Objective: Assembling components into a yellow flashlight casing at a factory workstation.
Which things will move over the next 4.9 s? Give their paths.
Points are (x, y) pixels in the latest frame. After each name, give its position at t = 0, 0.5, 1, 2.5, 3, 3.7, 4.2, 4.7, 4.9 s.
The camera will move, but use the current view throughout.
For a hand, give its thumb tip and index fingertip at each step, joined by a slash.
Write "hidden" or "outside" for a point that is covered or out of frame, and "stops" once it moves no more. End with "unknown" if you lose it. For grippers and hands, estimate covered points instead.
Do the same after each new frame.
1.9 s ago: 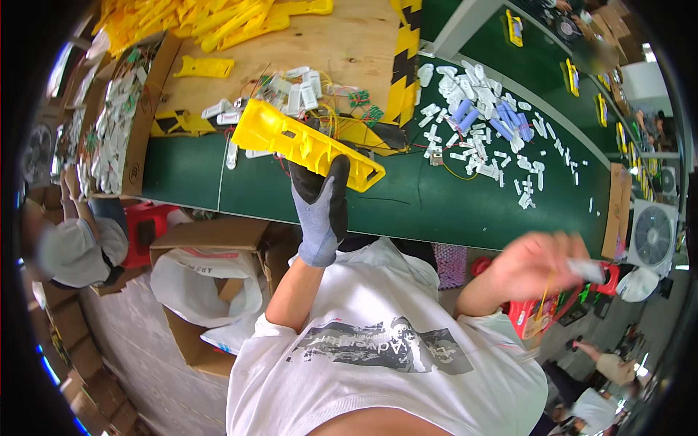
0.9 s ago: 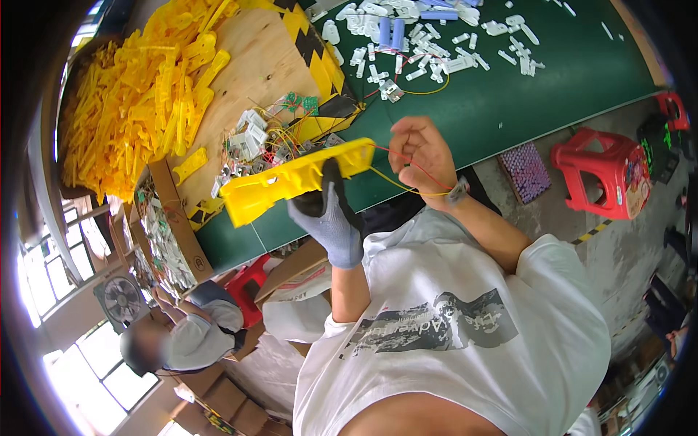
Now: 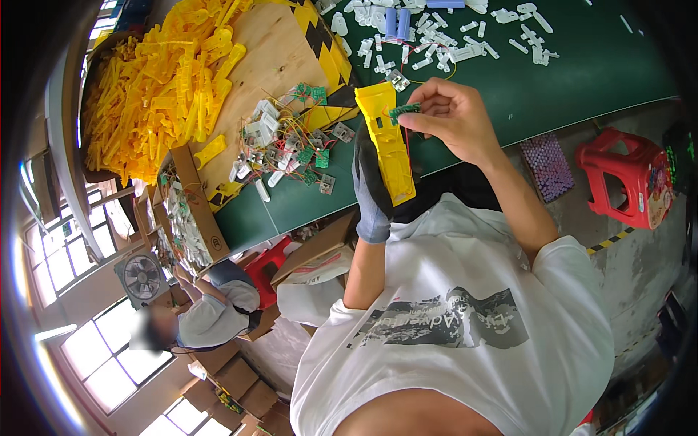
yellow flashlight casing: (387, 142) (402, 137) (407, 136) (407, 127) (437, 134) stops
green circuit board with wired LED module: (405, 110) (405, 121) (401, 123) (389, 125) hidden hidden (410, 150) stops
small white plastic strip: hidden hidden hidden hidden hidden (494, 51) (496, 63) (487, 65) (486, 63)
left hand: (369, 145)/(374, 119) (386, 135)/(395, 117) (391, 128)/(400, 121) (381, 162)/(347, 151) (425, 146)/(422, 134) stops
right hand: (403, 122)/(405, 110) (403, 126)/(408, 121) (410, 121)/(409, 116) (431, 146)/(423, 112) (452, 148)/(437, 112) (497, 56)/(506, 55) (504, 60)/(504, 55) (494, 65)/(494, 59) (489, 64)/(491, 54)

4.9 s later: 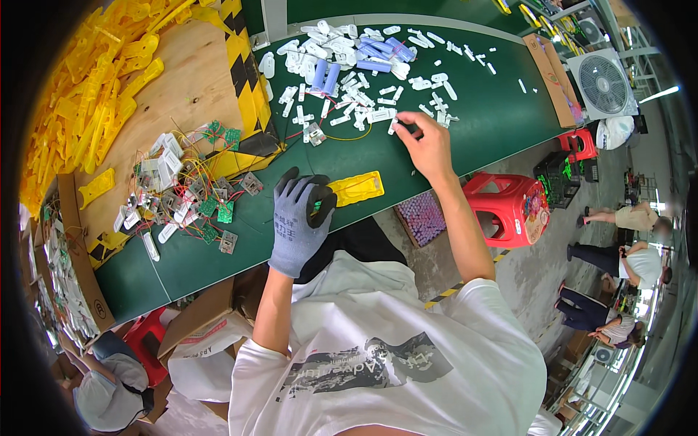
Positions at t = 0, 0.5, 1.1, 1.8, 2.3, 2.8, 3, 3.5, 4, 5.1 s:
yellow flashlight casing: (344, 192) (345, 193) (344, 191) (344, 189) (344, 190) (339, 197) (338, 196) (332, 189) (288, 207) (315, 192)
green circuit board with wired LED module: (316, 206) (319, 207) hidden hidden hidden hidden hidden (318, 185) (281, 193) (310, 172)
small white plastic strip: (393, 125) (394, 126) (377, 180) (378, 180) hidden hidden hidden hidden hidden hidden
purple cylindrical battery: hidden hidden hidden (367, 63) (356, 172) (350, 188) (349, 189) (353, 191) (295, 228) hidden
left hand: (329, 202)/(328, 193) (327, 205)/(329, 196) (328, 204)/(327, 193) (330, 202)/(328, 193) (330, 199)/(327, 187) (328, 201)/(329, 191) (327, 199)/(327, 190) (321, 252)/(300, 231) (303, 215)/(260, 177) (308, 180)/(305, 163)
right hand: (396, 126)/(399, 118) (400, 122)/(401, 120) (386, 199)/(383, 193) (371, 70)/(368, 59) (362, 170)/(369, 160) (360, 192)/(353, 182) (356, 195)/(349, 185) (357, 207)/(353, 179) (358, 236)/(351, 219) (394, 77)/(398, 68)

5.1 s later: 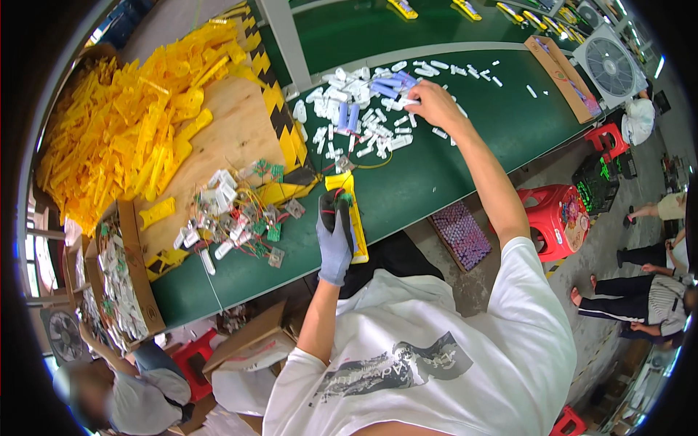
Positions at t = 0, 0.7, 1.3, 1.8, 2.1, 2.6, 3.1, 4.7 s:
yellow flashlight casing: (350, 216) (359, 219) (362, 217) (362, 217) (362, 219) (357, 214) (351, 216) (365, 21)
white oval switch cover: hidden hidden (376, 207) (379, 205) (370, 204) (363, 202) (355, 205) hidden
white oval plastic cover: (408, 102) (414, 161) stops
left hand: (342, 205)/(339, 192) (353, 204)/(349, 194) (356, 206)/(351, 195) (357, 205)/(352, 196) (358, 210)/(353, 198) (356, 211)/(351, 197) (352, 215)/(347, 201) (412, 42)/(386, 27)
right hand: (408, 107)/(411, 98) (411, 141)/(409, 130) (379, 203)/(374, 196) (374, 215)/(373, 205) (370, 215)/(366, 191) (367, 213)/(360, 192) (365, 215)/(357, 198) (393, 223)/(394, 224)

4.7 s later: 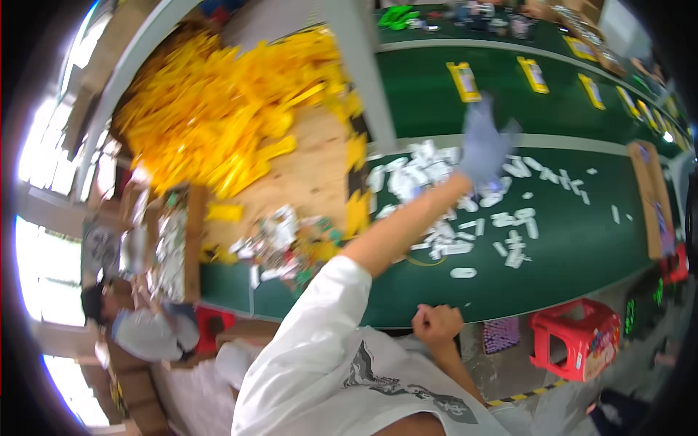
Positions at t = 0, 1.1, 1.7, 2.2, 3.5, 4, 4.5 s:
yellow flashlight casing: hidden (220, 152) (348, 305) (347, 292) (369, 304) (362, 319) (361, 308)
green circuit board with wired LED module: (399, 248) (399, 248) (399, 248) (399, 248) (473, 329) (460, 328) (434, 322)
left hand: (513, 134)/(492, 106) (223, 173)/(210, 154) (351, 310)/(341, 300) (349, 317)/(355, 293) (392, 323)/(383, 293) (397, 329)/(386, 305) (384, 314)/(377, 286)
right hand: (425, 308)/(425, 310) (427, 297)/(428, 297) (370, 330)/(372, 315) (383, 332)/(375, 326) (417, 319)/(429, 309) (418, 315)/(415, 299) (407, 330)/(386, 305)

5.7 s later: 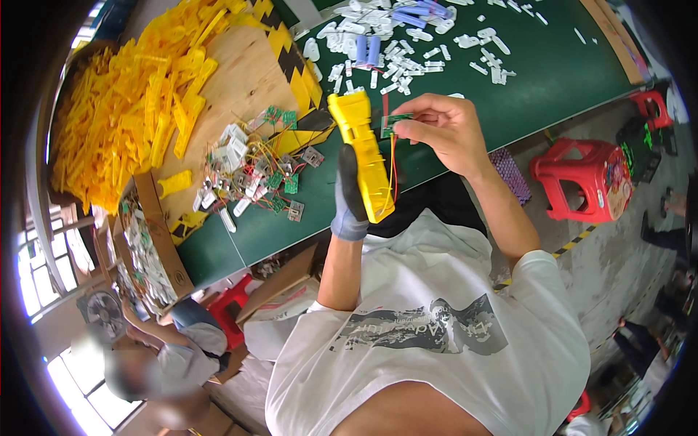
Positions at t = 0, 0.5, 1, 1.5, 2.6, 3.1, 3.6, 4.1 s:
yellow flashlight casing: (363, 156) (383, 146) (389, 148) (387, 151) (393, 153) (400, 151) stops
green circuit board with wired LED module: (395, 123) (385, 130) (389, 129) (383, 134) (387, 135) (399, 134) (400, 134) (394, 136)
left hand: (336, 148)/(377, 144) (363, 137)/(388, 133) (368, 137)/(392, 134) (378, 141)/(388, 132) (381, 140)/(376, 115) (392, 145)/(392, 118) (395, 144)/(394, 123) (390, 145)/(391, 127)
right hand: (400, 129)/(395, 115) (385, 130)/(383, 124) (388, 129)/(389, 118) (394, 126)/(404, 135) (398, 134)/(404, 139) (408, 134)/(411, 137) (410, 131)/(414, 134) (403, 132)/(416, 143)

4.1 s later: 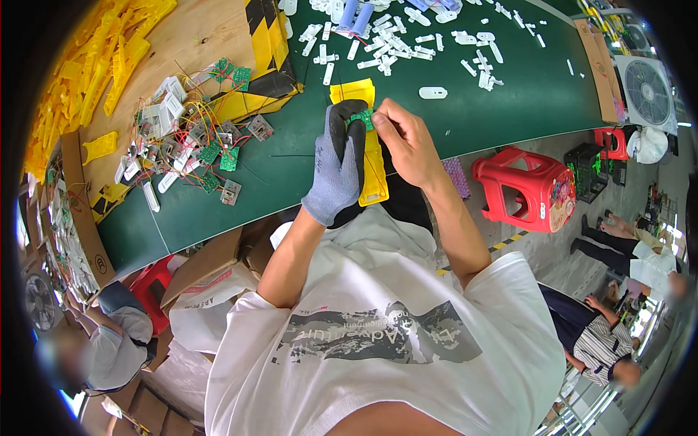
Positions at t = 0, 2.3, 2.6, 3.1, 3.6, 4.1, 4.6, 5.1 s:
yellow flashlight casing: (365, 142) (380, 131) stops
small white plastic strip: hidden (458, 118) (432, 110) (421, 131) (417, 127) (414, 130) stops
purple cylindrical battery: hidden hidden hidden hidden hidden hidden outside (419, 106)
left hand: (356, 127)/(361, 108) (359, 146)/(361, 128) (360, 147)/(366, 130) (366, 149)/(367, 130) unknown
right hand: (374, 115)/(385, 130) (464, 123)/(471, 114) (440, 120)/(441, 114) (425, 131)/(434, 132) (418, 140)/(426, 138) (414, 111)/(429, 112) (433, 4)/outside (426, 107)/(417, 81)

